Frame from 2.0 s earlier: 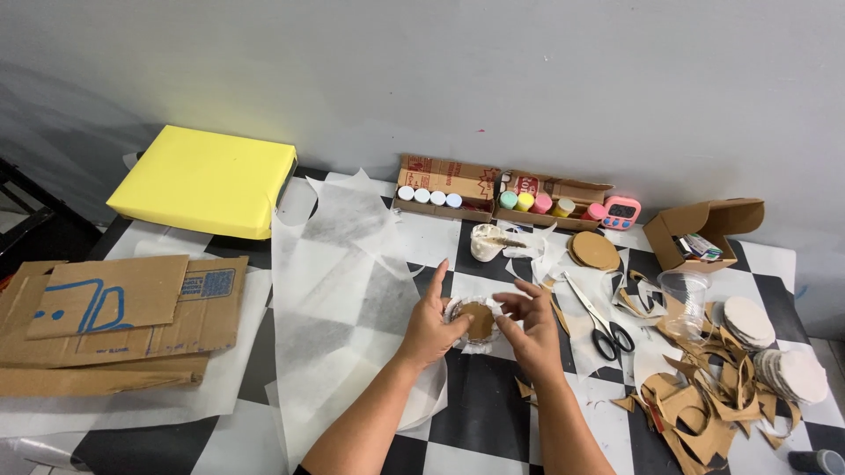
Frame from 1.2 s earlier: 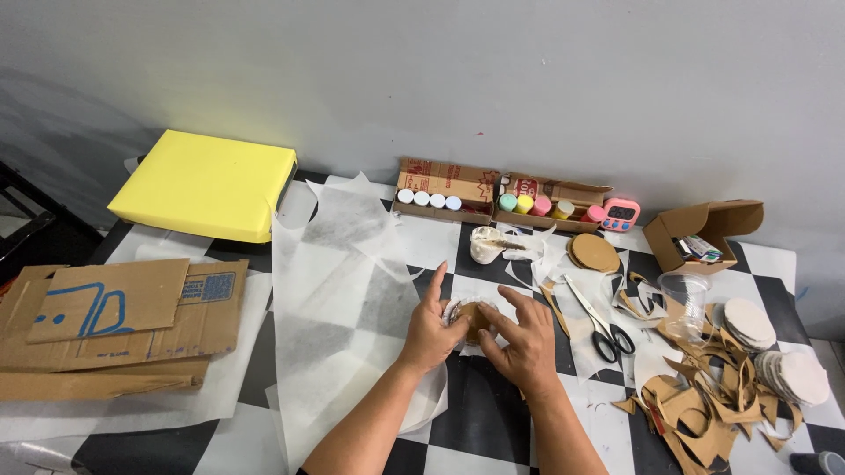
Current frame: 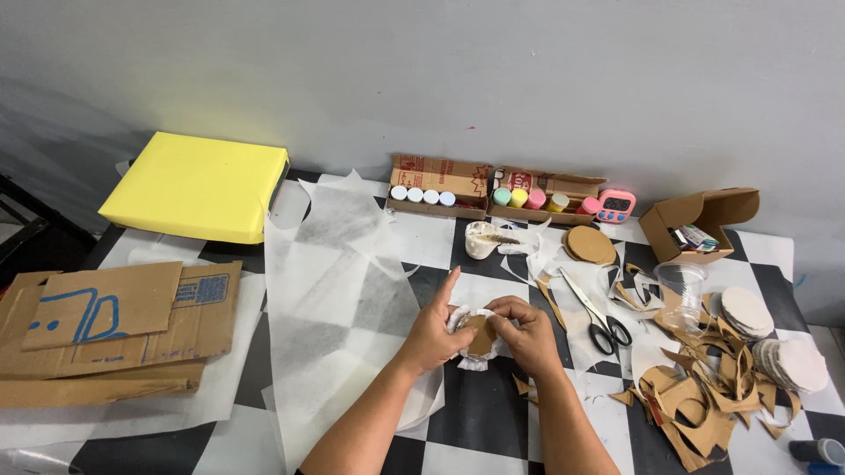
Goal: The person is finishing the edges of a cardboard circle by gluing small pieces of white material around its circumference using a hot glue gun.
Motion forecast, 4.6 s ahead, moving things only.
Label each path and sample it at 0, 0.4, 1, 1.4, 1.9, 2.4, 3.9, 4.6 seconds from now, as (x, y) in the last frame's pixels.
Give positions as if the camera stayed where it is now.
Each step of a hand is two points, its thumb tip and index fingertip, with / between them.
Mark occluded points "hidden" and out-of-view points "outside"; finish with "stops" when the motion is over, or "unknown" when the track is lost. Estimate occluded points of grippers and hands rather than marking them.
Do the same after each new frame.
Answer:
left hand: (470, 334)/(457, 269) (454, 308)/(447, 266) (469, 323)/(449, 267) (468, 326)/(449, 264) (465, 319)/(446, 264) (463, 316)/(442, 263) (462, 316)/(450, 270) (469, 313)/(443, 265)
right hand: (491, 319)/(488, 320) (493, 319)/(490, 322) (491, 322)/(489, 324) (490, 320)/(487, 322) (488, 320)/(488, 315) (504, 306)/(494, 317) (488, 324)/(503, 292) (485, 320)/(489, 290)

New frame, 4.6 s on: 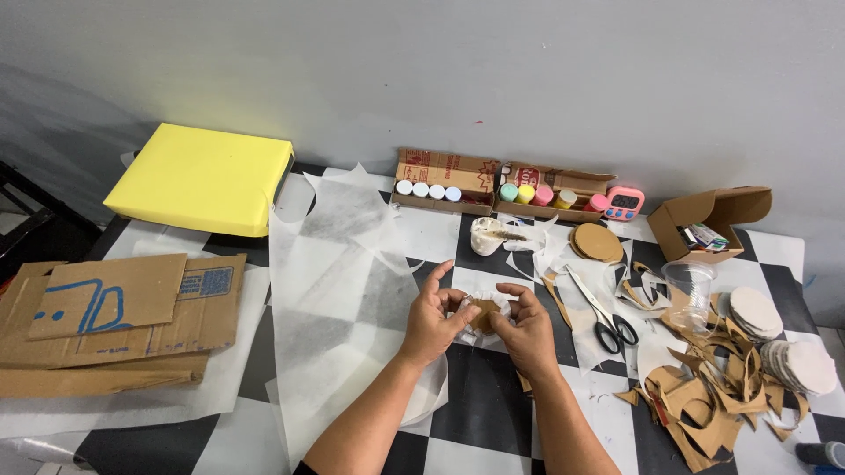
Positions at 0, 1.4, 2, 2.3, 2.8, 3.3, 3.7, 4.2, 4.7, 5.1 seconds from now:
left hand: (473, 309)/(448, 261) (465, 308)/(449, 260) (464, 309)/(453, 263) (462, 298)/(450, 261) (466, 300)/(454, 269) (466, 304)/(445, 262) (463, 304)/(439, 260) (451, 291)/(442, 265) (462, 299)/(444, 263) (466, 300)/(441, 259)
right hand: (489, 317)/(494, 287) (494, 323)/(497, 291) (493, 322)/(497, 292) (497, 320)/(501, 291) (506, 311)/(515, 286) (501, 312)/(511, 289) (494, 317)/(498, 292) (495, 312)/(499, 291) stops

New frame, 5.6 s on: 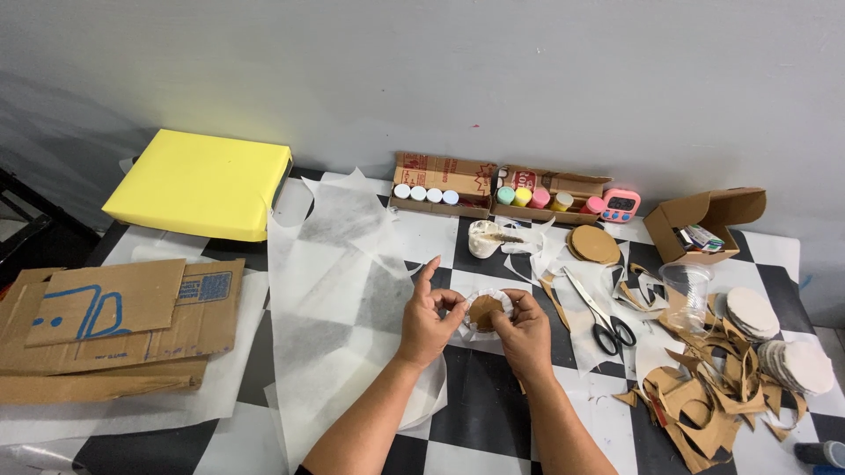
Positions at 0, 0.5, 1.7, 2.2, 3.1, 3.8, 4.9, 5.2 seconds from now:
left hand: (463, 308)/(434, 257) (465, 312)/(436, 257) (468, 305)/(446, 264) (467, 310)/(437, 260) (470, 309)/(452, 267) (466, 308)/(440, 260) (462, 307)/(449, 265) (463, 311)/(448, 262)
right hand: (494, 313)/(496, 294) (495, 315)/(499, 295) (495, 311)/(501, 293) (494, 311)/(500, 294) (499, 308)/(507, 293) (496, 307)/(503, 290) (482, 325)/(480, 308) (483, 326)/(481, 306)

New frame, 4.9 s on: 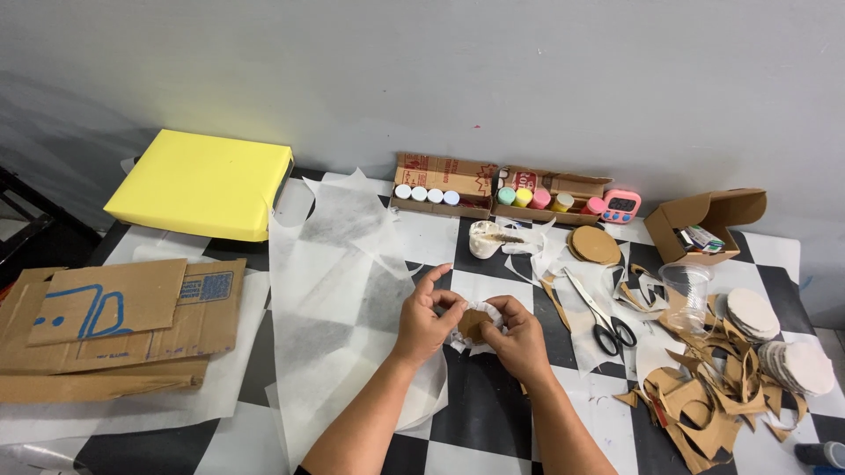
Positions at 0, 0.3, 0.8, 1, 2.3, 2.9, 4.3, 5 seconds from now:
cardboard circle with white fringed edge: (475, 326) (475, 326) (481, 326) (482, 324) (468, 303) (472, 314) (464, 304) (468, 310)
left hand: (463, 307)/(450, 265) (463, 311)/(449, 262) (466, 314)/(438, 255) (469, 320)/(441, 257) (459, 306)/(436, 259) (469, 322)/(459, 274) (468, 308)/(463, 283) (473, 311)/(470, 291)
right hand: (483, 325)/(480, 308) (484, 326)/(481, 306) (493, 327)/(488, 301) (493, 326)/(489, 300) (494, 306)/(488, 305) (500, 310)/(495, 308) (495, 310)/(488, 310) (491, 316)/(490, 316)

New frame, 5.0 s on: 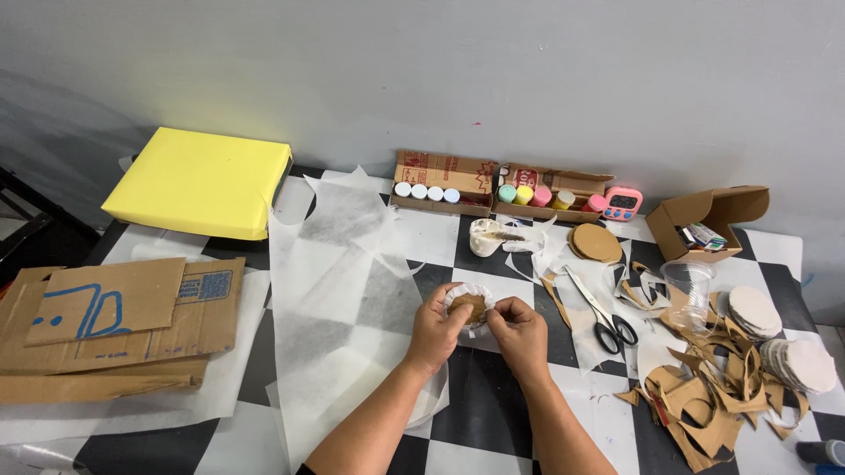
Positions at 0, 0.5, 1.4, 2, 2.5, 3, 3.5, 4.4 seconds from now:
left hand: (473, 311)/(470, 290) (462, 294)/(466, 283) (437, 289)/(459, 280) (451, 301)/(453, 272) (458, 305)/(454, 269) (462, 312)/(468, 274) (460, 309)/(461, 277) (466, 312)/(468, 279)
right hand: (491, 315)/(490, 315) (490, 306)/(489, 300) (492, 306)/(488, 302) (496, 305)/(494, 300) (500, 303)/(496, 300) (517, 304)/(509, 286) (508, 301)/(499, 298) (512, 302)/(505, 305)

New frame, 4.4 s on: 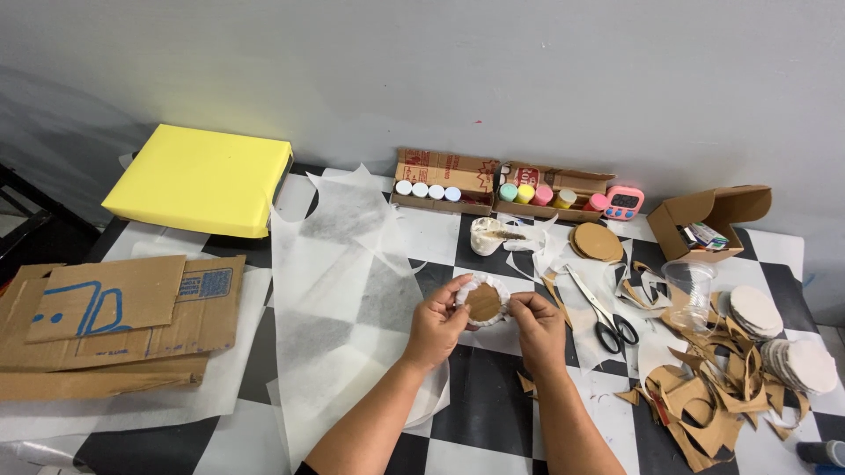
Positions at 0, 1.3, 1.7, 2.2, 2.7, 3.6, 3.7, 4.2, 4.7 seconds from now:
cardboard circle with white fringed edge: (482, 302) (485, 305) (485, 310) (476, 320) (476, 322) (472, 312) (475, 314) stops
left hand: (467, 310)/(469, 277) (469, 315)/(473, 280) (471, 301)/(478, 281) (476, 304)/(478, 301) (475, 309)/(479, 300) (462, 302)/(464, 283) (467, 304)/(470, 286) stops
right hand: (513, 301)/(506, 304) (508, 306)/(508, 309) (509, 311)/(508, 316) (499, 318)/(499, 321) (498, 317)/(498, 317) (516, 298)/(504, 295) (510, 300)/(497, 300) (496, 309)/(494, 310) (491, 312)/(493, 311)

